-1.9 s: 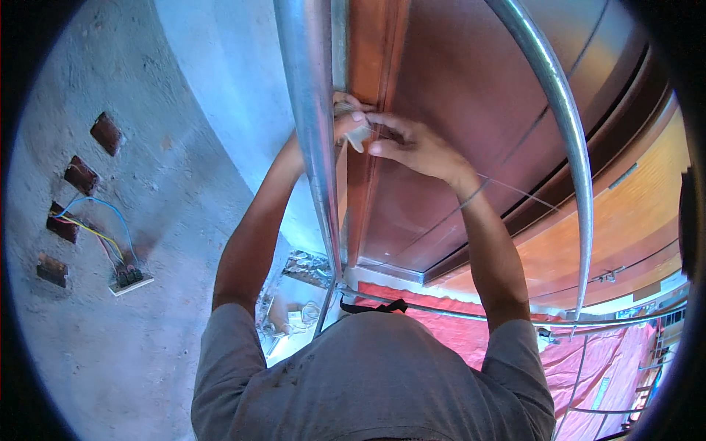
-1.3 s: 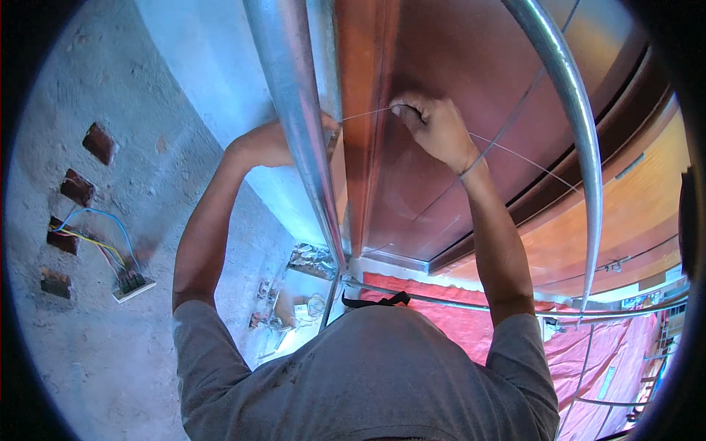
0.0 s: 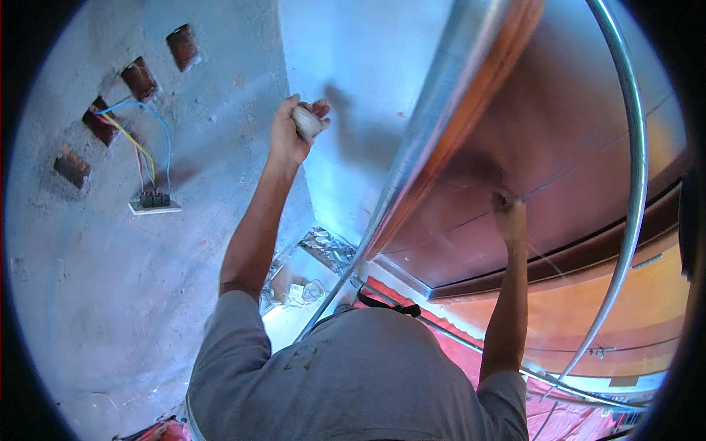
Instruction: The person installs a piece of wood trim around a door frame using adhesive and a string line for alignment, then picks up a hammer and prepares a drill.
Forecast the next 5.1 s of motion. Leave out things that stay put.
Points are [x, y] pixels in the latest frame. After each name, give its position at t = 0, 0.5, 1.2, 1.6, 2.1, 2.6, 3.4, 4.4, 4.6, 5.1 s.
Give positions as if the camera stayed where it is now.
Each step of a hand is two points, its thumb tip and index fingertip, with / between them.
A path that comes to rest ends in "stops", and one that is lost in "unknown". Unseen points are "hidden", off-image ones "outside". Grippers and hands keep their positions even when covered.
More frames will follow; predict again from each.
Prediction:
spool of white string: [306, 122] [298, 158] [276, 223] [240, 205] [281, 210] [279, 200] [271, 202] [214, 203] [225, 206] [248, 222]
thin white string line: [541, 256] [484, 262] [477, 261] [468, 253] [443, 249] [465, 250] [487, 258] [461, 261] [454, 253] [460, 249]
left hand: [306, 100]/[314, 106] [306, 125]/[306, 145] [289, 221]/[288, 212] [224, 183]/[240, 190] [288, 188]/[283, 188] [276, 173]/[269, 184] [254, 179]/[262, 176] [189, 182]/[200, 183] [199, 180]/[209, 184] [184, 200]/[240, 181]
right hand: [497, 197]/[495, 192] [470, 316]/[468, 294] [308, 181]/[308, 179] [302, 198]/[301, 203] [293, 168]/[292, 169] [289, 196]/[291, 184] [296, 191]/[295, 197] [317, 226]/[317, 228] [295, 219]/[299, 197] [271, 203]/[265, 195]

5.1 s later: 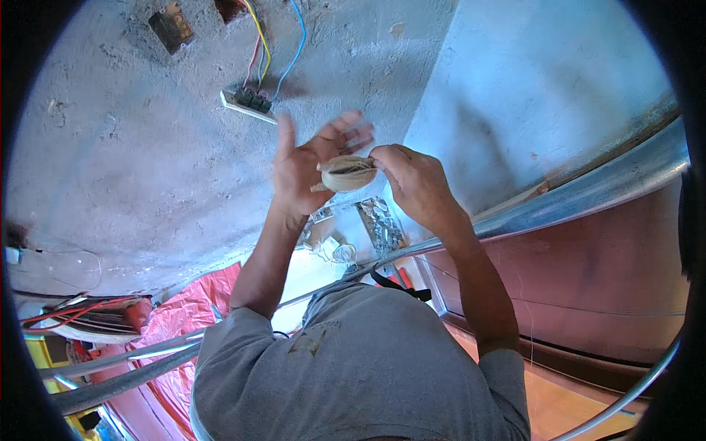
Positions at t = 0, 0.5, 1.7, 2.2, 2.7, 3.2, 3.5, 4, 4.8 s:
spool of white string: [347, 173] [341, 182] [373, 184] [340, 148] [375, 168] [464, 223] [440, 188] hidden hidden
thin white string line: [527, 311] [537, 346] [527, 288] [526, 325] [527, 291] [549, 330] [550, 333] [572, 288] [565, 293]
left hand: [287, 117]/[360, 129] [360, 166]/[360, 163] [385, 154]/[385, 155] [335, 117]/[344, 121] [371, 139]/[366, 121] [430, 167]/[428, 169] [495, 135]/[491, 134] [510, 161]/[511, 153] [532, 181]/[534, 173]
right hand: [381, 166]/[380, 156] [410, 176]/[411, 169] [401, 164]/[398, 171] [395, 181]/[384, 177] [400, 170]/[400, 161] [475, 259]/[479, 251] [540, 235]/[535, 230] [551, 194]/[550, 193] [557, 189]/[555, 185]

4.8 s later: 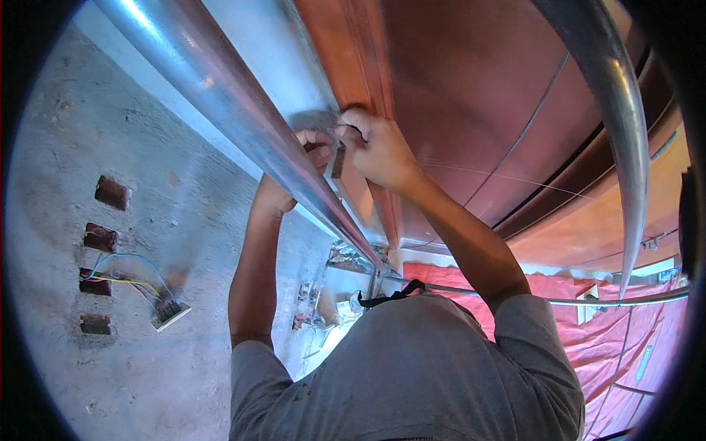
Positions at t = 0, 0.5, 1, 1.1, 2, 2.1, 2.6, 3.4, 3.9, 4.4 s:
left hand: [328, 153]/[327, 144] [333, 138]/[332, 138] [343, 143]/[344, 140] [345, 141]/[346, 139] [344, 139]/[345, 149] [341, 140]/[342, 148] [332, 143]/[330, 148] [330, 146]/[325, 151] stops
right hand: [344, 132]/[342, 130] [352, 144]/[351, 142] [358, 142]/[355, 140] [356, 139]/[356, 139] [371, 150]/[372, 144] [378, 150]/[378, 147] [358, 145]/[361, 143] [351, 150]/[354, 142] [352, 151]/[356, 146] [348, 159]/[341, 145]

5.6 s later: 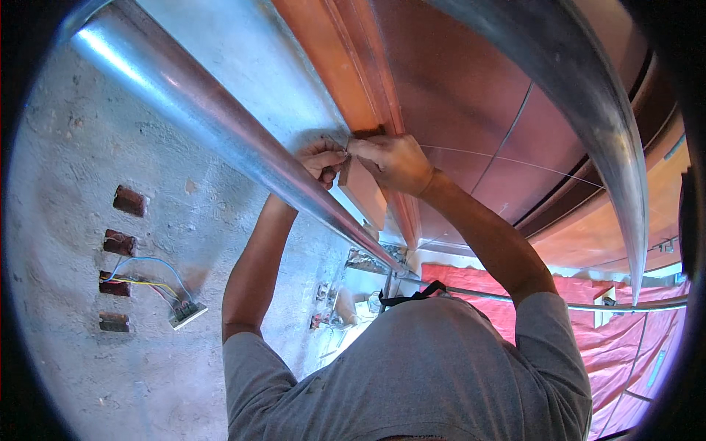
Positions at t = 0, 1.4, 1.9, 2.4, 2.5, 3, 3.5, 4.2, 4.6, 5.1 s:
thin white string line: [469, 152] [467, 157] [468, 159] [470, 162] [470, 163] [475, 164] [477, 168] stops
left hand: [342, 154]/[338, 156] [337, 158]/[323, 172] [321, 166]/[302, 176] [312, 166]/[296, 174] [313, 166]/[299, 173] [319, 170]/[319, 168] [344, 157]/[335, 160] stops
right hand: [360, 159]/[350, 149] [360, 161]/[354, 149] [358, 158]/[358, 150] [351, 157]/[353, 155] [353, 158]/[357, 152] [375, 157]/[376, 151] [368, 156]/[370, 153] stops

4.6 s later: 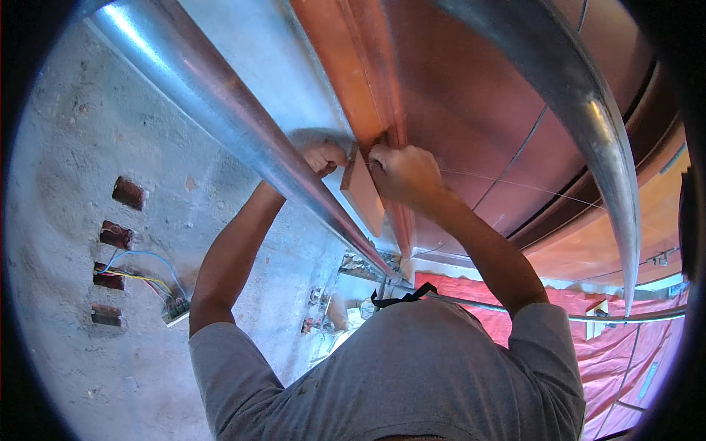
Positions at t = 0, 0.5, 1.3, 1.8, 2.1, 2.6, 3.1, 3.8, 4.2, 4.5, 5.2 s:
left hand: [351, 158]/[336, 161] [351, 162]/[335, 166] [334, 167]/[326, 175] [339, 163]/[326, 170] [339, 162]/[333, 169] [347, 159]/[340, 162] [348, 162]/[334, 165] [335, 167]/[334, 173] [337, 173]/[344, 168] [345, 175]/[348, 167] [331, 160]/[341, 159]
right hand: [376, 164]/[377, 161] [372, 167]/[376, 161] [351, 199]/[347, 196] [389, 170]/[386, 164] [392, 164]/[391, 160] [387, 154]/[386, 153] [385, 166]/[385, 161] [356, 199]/[350, 198] [346, 196]/[343, 190] [350, 197]/[349, 189] [358, 174]/[358, 166]

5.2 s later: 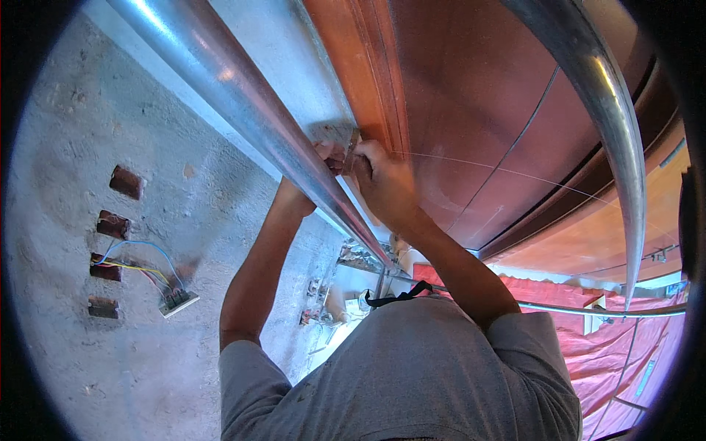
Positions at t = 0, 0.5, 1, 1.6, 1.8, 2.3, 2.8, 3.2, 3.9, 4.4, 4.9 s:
thin white string line: [469, 162] [471, 163] [474, 164] [477, 164] [478, 165] [557, 182] [570, 185] [579, 189] [539, 176] [532, 175] [519, 176]
left hand: [332, 146]/[342, 146] [339, 146]/[348, 136] [346, 142]/[350, 142] [349, 147]/[349, 146] [350, 148]/[348, 147] [356, 155]/[348, 141] [334, 142]/[337, 137] [335, 137]/[337, 132] [332, 147]/[332, 145] [328, 144]/[342, 143] [308, 158]/[316, 151]
right hand: [359, 161]/[359, 153] [361, 166]/[358, 159] [368, 171]/[364, 164] [394, 196]/[390, 185] [404, 196]/[399, 188] [392, 190]/[392, 190] [404, 197]/[396, 193] [402, 199]/[389, 196] [392, 202]/[389, 201] [382, 208]/[373, 206] [381, 212]/[374, 203]

